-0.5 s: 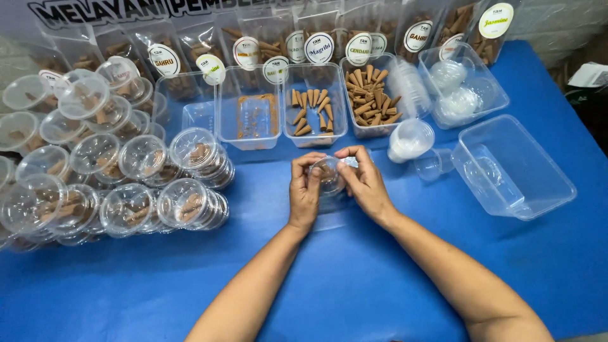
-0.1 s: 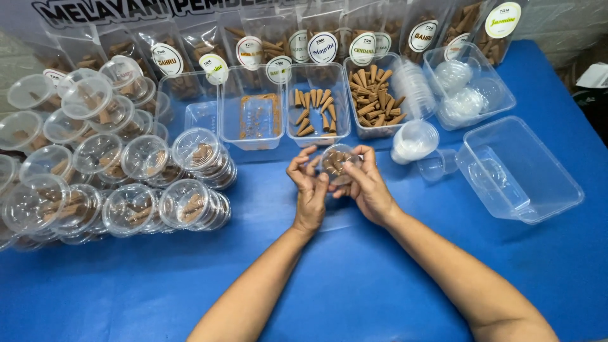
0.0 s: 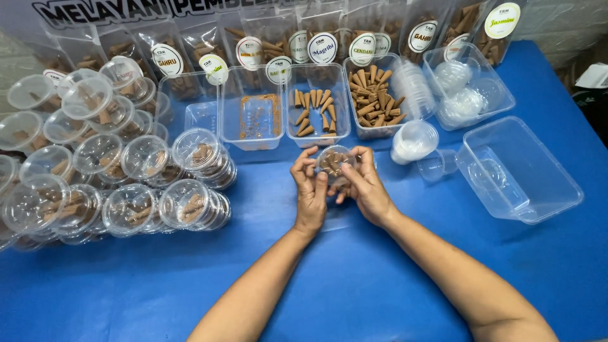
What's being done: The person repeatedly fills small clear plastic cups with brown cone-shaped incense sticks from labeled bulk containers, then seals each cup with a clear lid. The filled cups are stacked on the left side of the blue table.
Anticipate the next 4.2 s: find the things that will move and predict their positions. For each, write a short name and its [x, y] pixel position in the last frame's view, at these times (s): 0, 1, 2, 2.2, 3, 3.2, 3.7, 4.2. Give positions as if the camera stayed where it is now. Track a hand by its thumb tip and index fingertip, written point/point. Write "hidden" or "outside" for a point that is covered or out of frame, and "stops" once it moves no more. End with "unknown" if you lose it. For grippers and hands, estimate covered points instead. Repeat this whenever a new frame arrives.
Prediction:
small clear lidded cup of incense cones: [334, 165] [333, 172] [333, 177] [333, 180] [334, 178] [337, 178] [338, 175] [341, 170]
left hand: [324, 171]/[314, 160] [316, 168]/[322, 157] [317, 168]/[328, 158] [316, 167]/[330, 161] [321, 170]/[332, 161] [325, 174]/[332, 160] [322, 169]/[331, 157] [335, 177]/[325, 160]
right hand: [346, 163]/[350, 154] [349, 161]/[349, 159] [348, 165]/[343, 158] [344, 169]/[341, 163] [345, 167]/[347, 161] [345, 169]/[345, 162] [349, 161]/[350, 157] [353, 158]/[354, 151]

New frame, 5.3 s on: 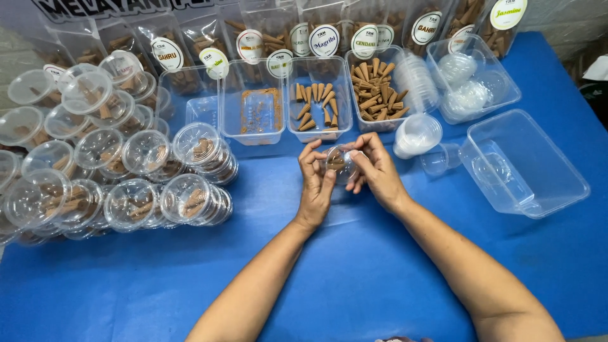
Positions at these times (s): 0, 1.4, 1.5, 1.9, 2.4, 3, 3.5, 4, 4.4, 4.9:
left hand: [335, 170]/[326, 157] [334, 171]/[331, 146] [339, 171]/[328, 146] [323, 163]/[335, 148] [334, 169]/[329, 153] [321, 164]/[333, 151] [322, 163]/[331, 153] [335, 169]/[330, 151] [325, 163]/[338, 152] [331, 168]/[331, 153]
right hand: [354, 152]/[356, 146] [353, 151]/[355, 143] [355, 150]/[358, 141] [348, 157]/[350, 148] [355, 150]/[356, 142] [347, 159]/[343, 150] [348, 159]/[346, 147] [352, 155]/[352, 143] [346, 164]/[345, 149] [348, 159]/[350, 144]

